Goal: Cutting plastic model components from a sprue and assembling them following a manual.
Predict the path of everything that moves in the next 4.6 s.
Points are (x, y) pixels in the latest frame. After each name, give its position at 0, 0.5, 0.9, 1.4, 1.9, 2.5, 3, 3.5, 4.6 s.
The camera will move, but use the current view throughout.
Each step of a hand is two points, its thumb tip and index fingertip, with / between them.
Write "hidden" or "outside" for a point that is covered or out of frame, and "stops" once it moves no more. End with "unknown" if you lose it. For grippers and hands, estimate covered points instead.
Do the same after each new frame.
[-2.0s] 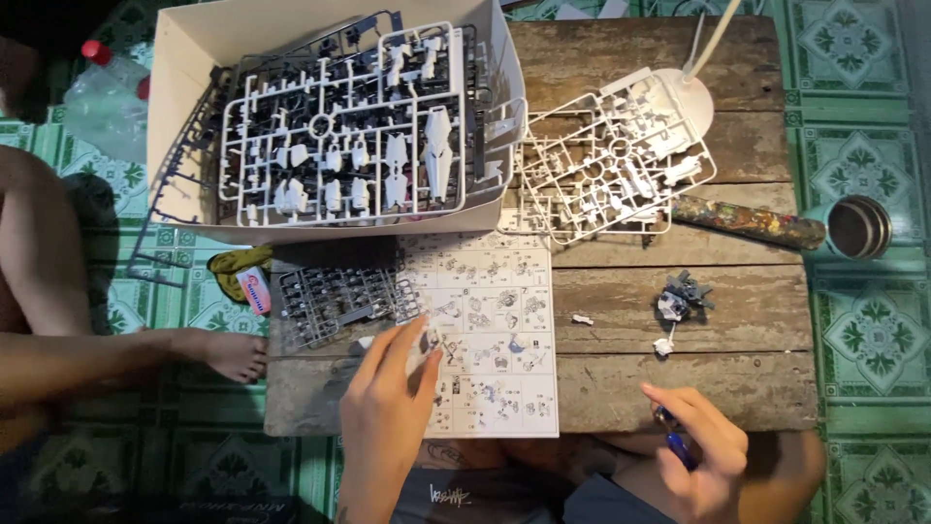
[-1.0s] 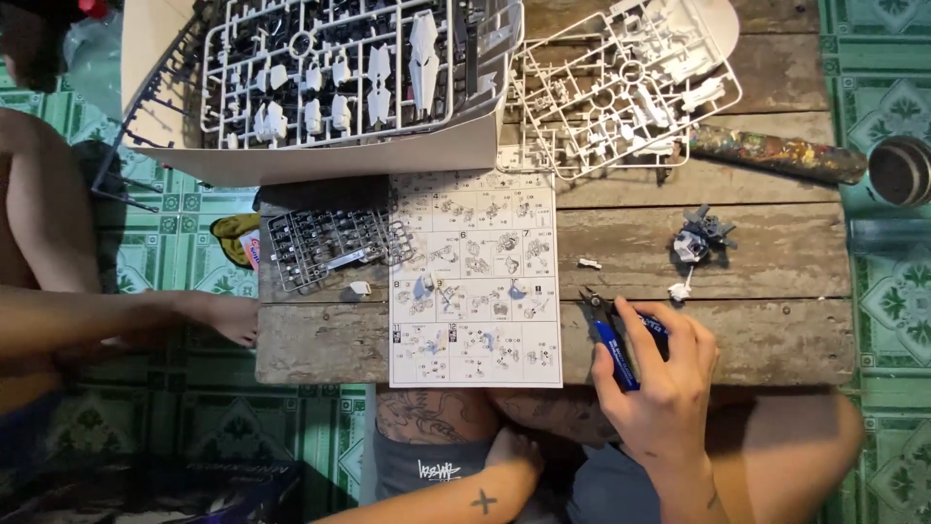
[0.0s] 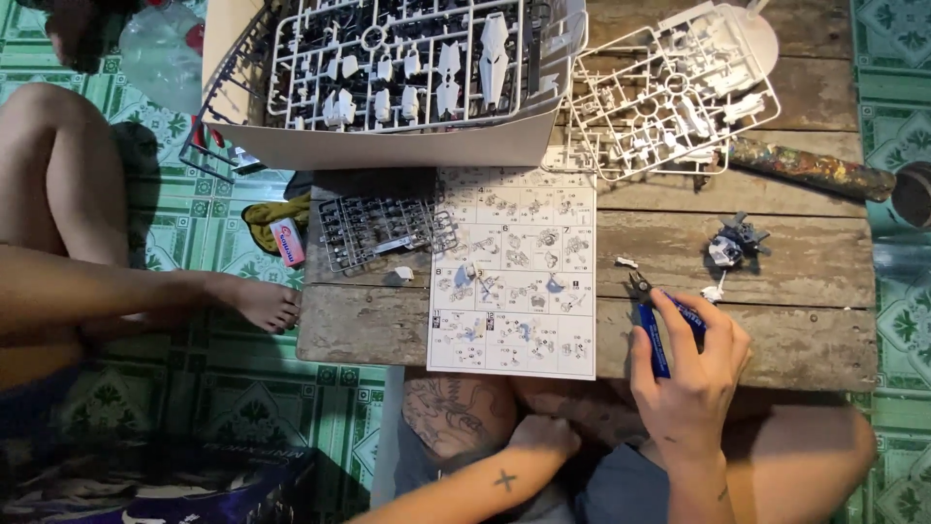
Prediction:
blue-handled nippers: (658, 320) (668, 304) (668, 304) (668, 304) (668, 304) (668, 304) (668, 304) (668, 304) (654, 316)
small white plastic part with sprue stub: (480, 278) hidden hidden hidden (478, 277) (577, 326) (568, 364) (579, 394) (561, 384)
left hand: (561, 447)/(567, 450) (391, 397)/(399, 397) (380, 407)/(388, 401) (379, 405)/(381, 397) (461, 352)/(457, 331) (497, 342)/(502, 324) (571, 390)/(562, 350) (581, 405)/(579, 378) (562, 387)/(556, 374)
right hand: (645, 327)/(655, 296) (504, 270)/(482, 236) (457, 241)/(439, 212) (466, 262)/(443, 222) (503, 293)/(497, 274) (571, 325)/(578, 320) (580, 364)/(580, 364) (587, 395)/(597, 385) (648, 351)/(685, 288)

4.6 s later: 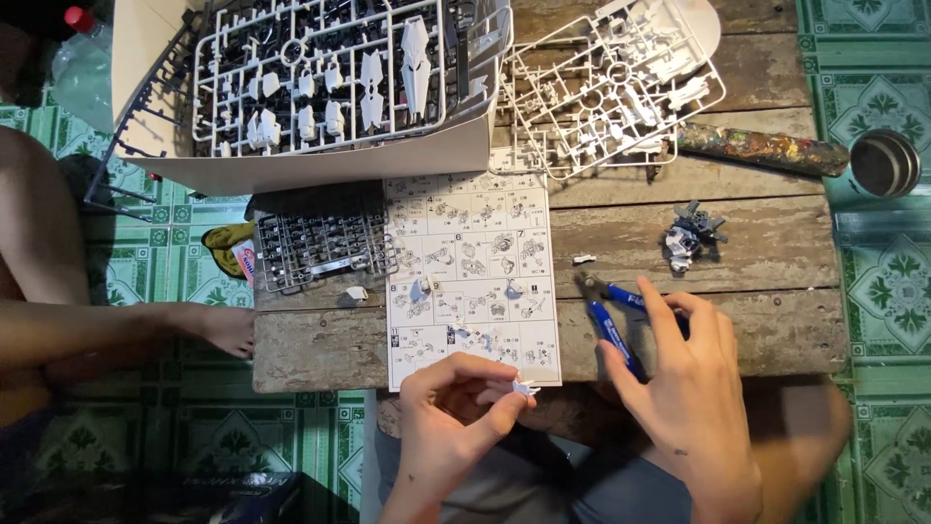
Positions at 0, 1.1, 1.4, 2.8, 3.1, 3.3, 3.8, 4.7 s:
blue-handled nippers: (614, 310) (653, 440) (680, 452) outside (732, 443) (677, 449) (672, 449) outside
small white plastic part with sprue stub: (524, 389) (604, 452) (647, 471) (633, 422) (639, 442) (640, 450) (638, 452) (613, 435)
left hand: (521, 394)/(515, 380) (603, 458)/(597, 445) (644, 473)/(640, 460) (620, 419)/(629, 403) (633, 443)/(634, 437) (630, 451)/(629, 438) (627, 453)/(627, 443) (606, 436)/(606, 433)
right hand: (612, 346)/(643, 279) (637, 460)/(632, 394) (658, 475)/(657, 408) outside (718, 463)/(714, 388) (659, 464)/(659, 389) (650, 463)/(642, 396) outside

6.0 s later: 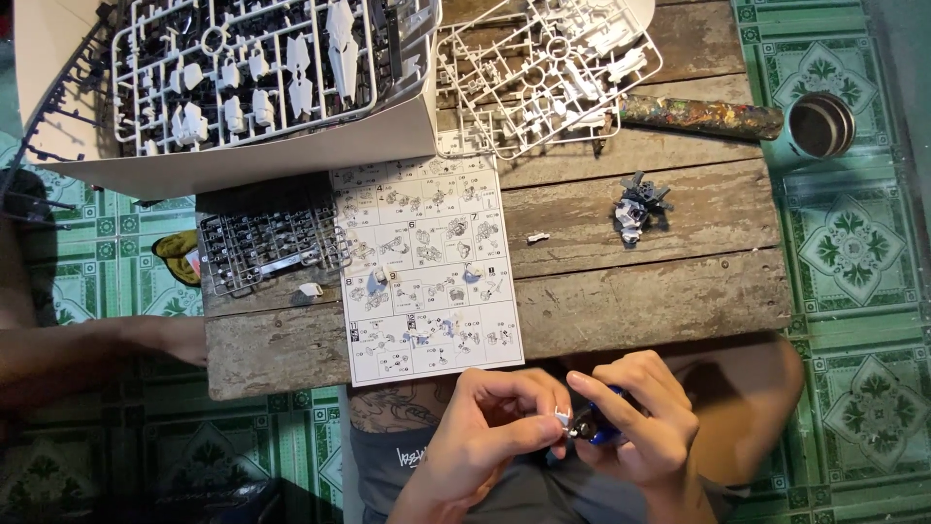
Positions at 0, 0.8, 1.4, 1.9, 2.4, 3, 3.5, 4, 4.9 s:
blue-handled nippers: (599, 421) (899, 437) (780, 409) (613, 416) (561, 437) (560, 443) stops
small white plastic part with sprue stub: (563, 421) (565, 421) (548, 428) (475, 411) (477, 439) (484, 443) (482, 441) stops
left hand: (563, 428)/(552, 437) (568, 428)/(554, 434) (544, 432)/(536, 419) (462, 420)/(463, 414) (467, 458)/(473, 452) (457, 459)/(481, 462) (459, 454)/(479, 460) (459, 451)/(479, 460) (451, 459)/(470, 474)
right hand: (579, 439)/(573, 377) (917, 414)/(929, 338) (817, 437)/(761, 365) (603, 428)/(596, 364) (556, 463)/(547, 394) (555, 465)/(547, 403) stops

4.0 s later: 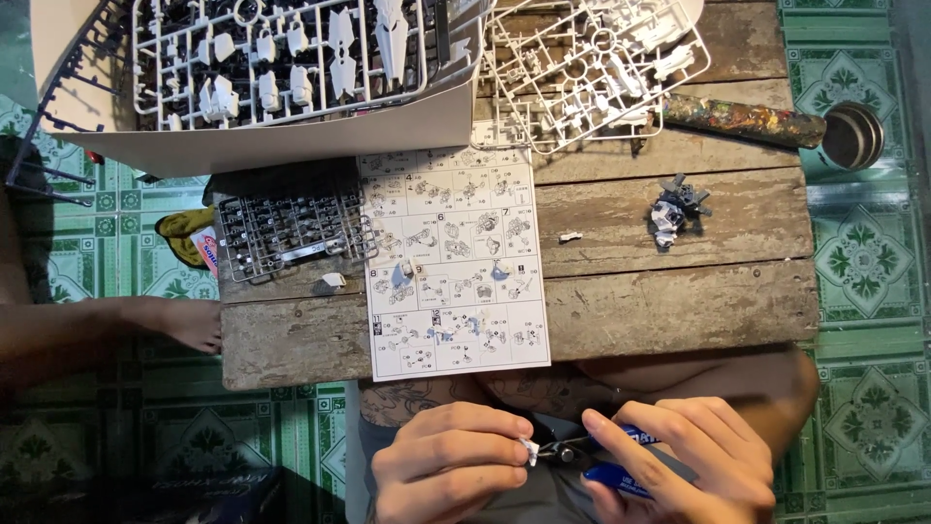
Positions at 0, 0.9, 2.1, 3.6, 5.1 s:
blue-handled nippers: (604, 454) (599, 458) (601, 464) (601, 463) (643, 321)
small white plastic part with sprue stub: (529, 451) (523, 455) (523, 456) (531, 451) (447, 316)
left hand: (509, 464)/(526, 472) (501, 472)/(514, 486) (489, 472)/(508, 483) (512, 445)/(509, 463) (445, 332)/(449, 312)
right hand: (596, 472)/(589, 413) (591, 474)/(583, 419) (596, 476)/(585, 422) (596, 478)/(583, 414) (637, 332)/(638, 284)

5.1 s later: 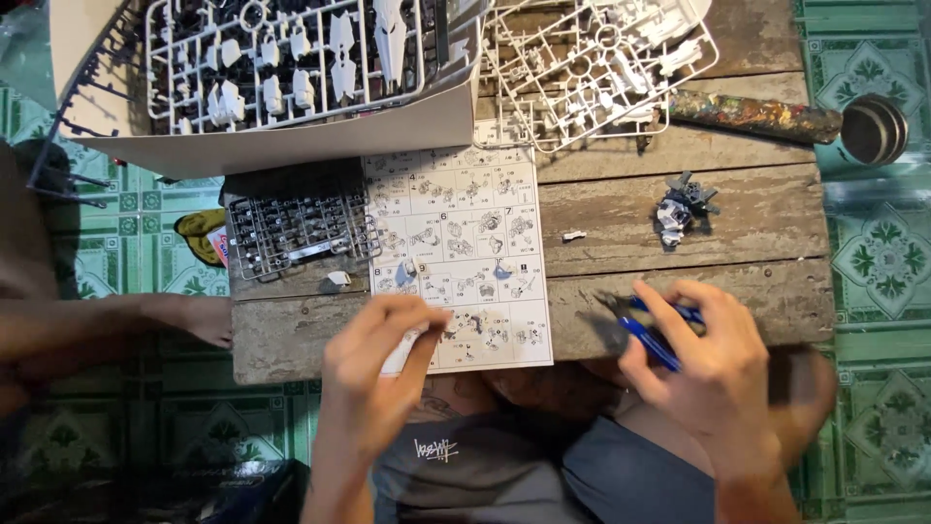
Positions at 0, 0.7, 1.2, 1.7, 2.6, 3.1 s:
blue-handled nippers: (644, 323) (640, 297) stops
left hand: (444, 333)/(447, 313) (449, 281)/(449, 262) (352, 317)/(359, 305) (330, 344)/(335, 328) (428, 336)/(426, 320) (451, 337)/(445, 327)
right hand: (640, 334)/(640, 286) (631, 406)/(639, 414) (631, 413)/(640, 409) (640, 409)/(641, 404) (875, 398)/(880, 380) unknown

